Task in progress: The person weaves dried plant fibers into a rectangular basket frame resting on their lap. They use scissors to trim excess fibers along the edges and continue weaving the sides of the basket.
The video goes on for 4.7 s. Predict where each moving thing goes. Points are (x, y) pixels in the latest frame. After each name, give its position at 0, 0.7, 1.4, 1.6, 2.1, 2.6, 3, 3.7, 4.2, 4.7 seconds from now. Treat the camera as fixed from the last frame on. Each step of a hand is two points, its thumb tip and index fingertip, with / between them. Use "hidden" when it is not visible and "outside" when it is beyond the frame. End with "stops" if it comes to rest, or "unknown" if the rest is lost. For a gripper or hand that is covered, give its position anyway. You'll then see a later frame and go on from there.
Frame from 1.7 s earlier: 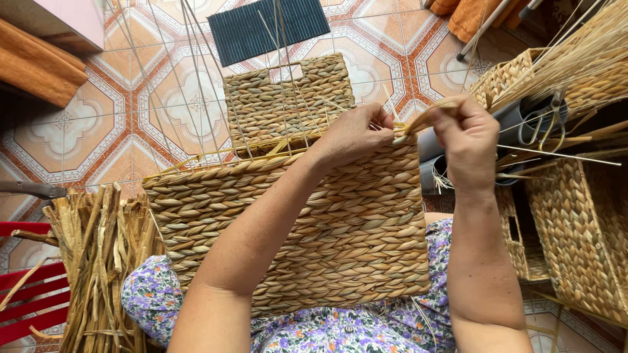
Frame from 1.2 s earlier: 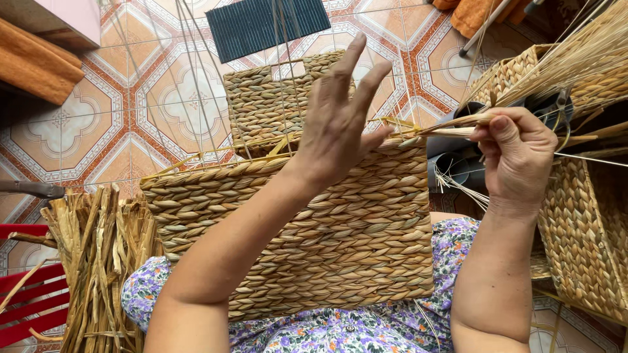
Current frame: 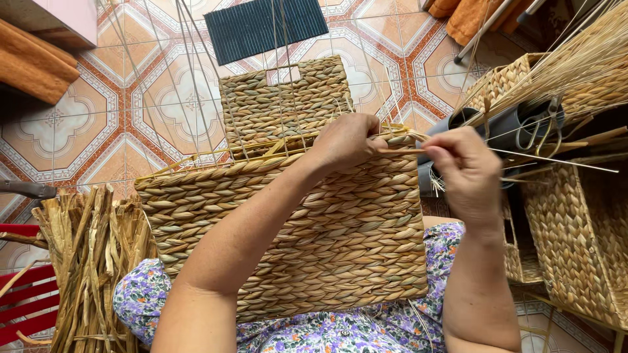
woven basket base on yellow wire frame: (289, 233) (286, 233) (287, 233) (288, 232) (289, 234) (286, 232) (287, 230) (302, 224) (307, 229) (310, 231)
dried fiber weaving strand: (404, 151) (427, 147) (444, 148) (451, 149) (391, 170) (347, 120) hidden hidden hidden hidden
left hand: (386, 146)/(373, 144) (385, 145)/(372, 147) (372, 136)/(378, 141) (374, 136)/(369, 140) (359, 142)/(370, 137) (332, 115)/(331, 98) (325, 138)/(330, 149) (232, 153)/(233, 137) (171, 244)/(168, 234) (173, 251)/(188, 239)
right hand: (430, 146)/(429, 145) (395, 170)/(386, 144) (387, 155)/(393, 151) (386, 154)/(389, 152) (405, 154)/(395, 139) (407, 153)/(402, 128) (379, 129)/(378, 118) (391, 118)/(383, 118) (413, 137)/(431, 112) (432, 143)/(427, 123)

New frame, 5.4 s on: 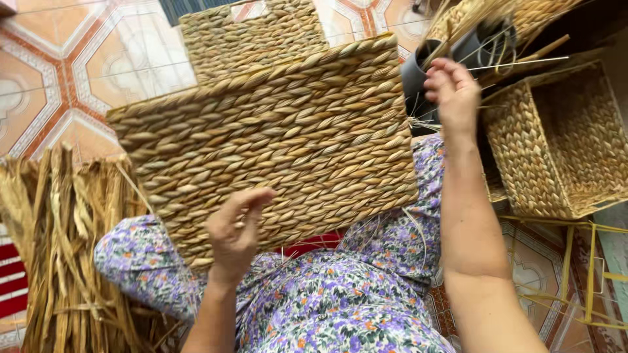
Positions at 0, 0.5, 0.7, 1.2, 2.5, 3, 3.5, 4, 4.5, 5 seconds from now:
woven basket base on yellow wire frame: (275, 152) (284, 150) (279, 159) (285, 151) (287, 157) (272, 107) (191, 28) (272, 162) (251, 170) (257, 170)
metal scissors: (500, 49) (500, 49) (500, 49) hidden (419, 136) (470, 104) (432, 78) (437, 114) (440, 138) (475, 90)
left hand: (261, 201)/(267, 192) (316, 205)/(320, 196) (288, 208)/(293, 198) (294, 205)/(296, 191) (159, 208)/(148, 195) (23, 142)/(42, 124) (208, 91)/(174, 21) (300, 252)/(304, 240) (227, 308)/(240, 300) (162, 272)/(132, 245)
right hand: (435, 73)/(434, 66) (531, 77)/(527, 67) (503, 64)/(513, 49) (497, 84)/(509, 71) (416, 153)/(427, 135) (448, 102)/(460, 88) (417, 67)/(415, 36) (373, 125)/(364, 113) (431, 159)/(431, 144) (461, 96)/(463, 81)

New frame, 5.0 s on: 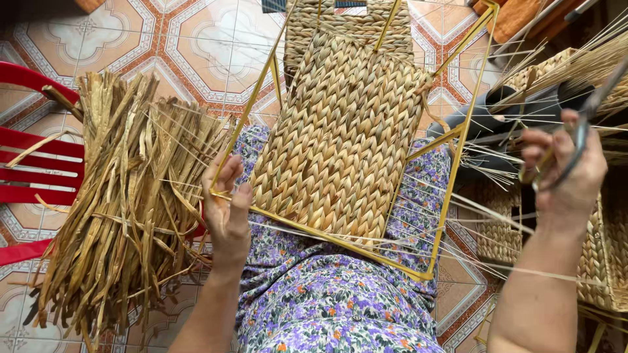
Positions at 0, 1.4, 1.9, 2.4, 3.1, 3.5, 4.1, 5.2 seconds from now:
woven basket base on yellow wire frame: (343, 137) (342, 137) (363, 145) (346, 136) (341, 135) (338, 133) (338, 136) (332, 137)
metal scissors: (579, 132) (480, 191) (531, 303) (472, 272) (451, 229) (450, 224) (451, 238) (446, 242)
bunch of short fiber offcuts: hidden hidden hidden hidden hidden (466, 179) (461, 191) (457, 189)
left hand: (244, 190)/(224, 159) (205, 43)/(218, 28) (321, 111)/(327, 101) (433, 207)/(419, 187) (441, 196)/(432, 187) (455, 180)/(448, 175) (442, 199)/(429, 191) (433, 202)/(429, 193)
right hand: (559, 136)/(564, 123) (464, 230)/(458, 191) (527, 314)/(539, 278) (469, 296)/(480, 265) (438, 251)/(461, 228) (437, 246)/(459, 225) (447, 258)/(464, 230) (432, 264)/(456, 232)

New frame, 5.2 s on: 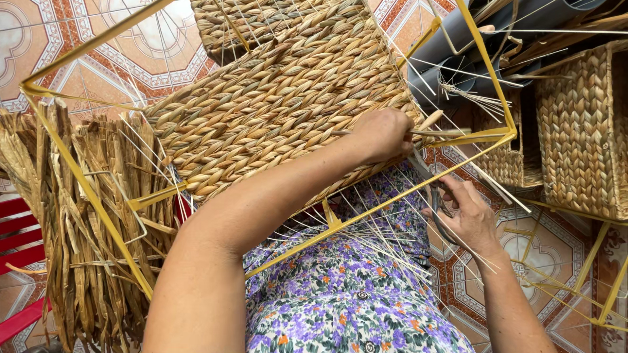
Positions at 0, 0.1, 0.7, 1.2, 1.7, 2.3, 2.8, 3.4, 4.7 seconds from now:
woven basket base on yellow wire frame: (280, 108) (279, 108) (279, 120) stops
metal scissors: (432, 188) (429, 188) (442, 170) (433, 191) (415, 186) (390, 174) (379, 166) (377, 163) (373, 111)
bunch of short fiber offcuts: (432, 127) (433, 127) (424, 91) (420, 135) (426, 118) (364, 145) (348, 75) (367, 129) (356, 39)
left hand: (409, 149)/(402, 139) (407, 148)/(401, 137) (399, 121)/(398, 116) (393, 162)/(389, 150) (396, 140)/(401, 137) (338, 153)/(333, 144) (330, 112)/(324, 111) (339, 134)/(338, 126) (349, 66)/(338, 69)
right hand: (421, 214)/(439, 175) (420, 213)/(437, 174) (434, 203)/(448, 167) (437, 217)/(443, 181) (427, 209)/(422, 177) (404, 200)/(395, 164) (401, 193)/(389, 159) (390, 190)/(383, 154) (375, 143)/(383, 105)

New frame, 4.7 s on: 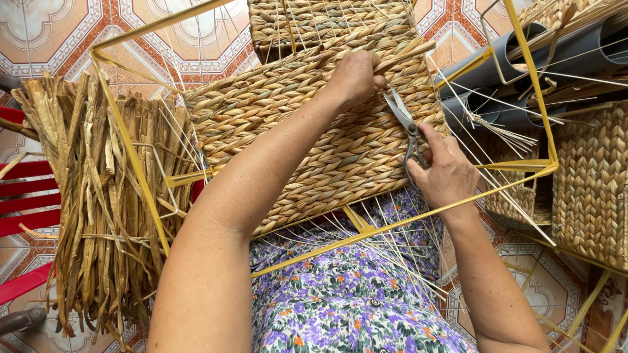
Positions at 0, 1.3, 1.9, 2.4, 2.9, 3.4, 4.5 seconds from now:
metal scissors: (409, 129) (413, 137) (388, 139) (411, 140) (405, 140) (430, 148) (440, 159)
bunch of short fiber offcuts: (400, 57) (390, 56) (384, 46) (410, 76) (411, 42) (449, 76) (453, 72)
left hand: (389, 82)/(377, 83) (370, 94)/(368, 95) (369, 84)/(368, 84) (377, 101)/(373, 96) (385, 85)/(383, 85) (414, 100)/(409, 91) (420, 115)/(419, 105)
right hand: (406, 161)/(421, 125) (411, 168)/(423, 133) (392, 165)/(395, 129) (413, 174)/(424, 140) (410, 169)/(417, 134) (418, 182)/(440, 149) (427, 197)/(455, 164)

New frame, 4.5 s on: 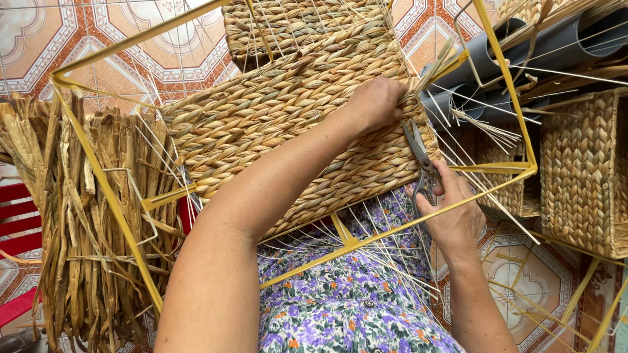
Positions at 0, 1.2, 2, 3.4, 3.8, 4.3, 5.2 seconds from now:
metal scissors: (421, 157) (416, 134) (418, 125) (412, 116) (411, 115) (411, 112) (396, 131)
bunch of short fiber offcuts: (430, 71) (426, 40) (439, 43) (419, 23) (419, 24) (420, 23) outside
left hand: (400, 114)/(399, 104) (410, 75)/(398, 76) (419, 77)/(418, 68) (409, 66)/(409, 61) (409, 66)/(408, 62) (410, 69)/(409, 65) (261, 14)/(255, 14)
right hand: (411, 195)/(436, 161) (400, 160)/(427, 132) (404, 146)/(428, 122) (399, 134)/(421, 113) (399, 131)/(419, 110) (396, 128)/(421, 108) (383, 160)/(408, 130)

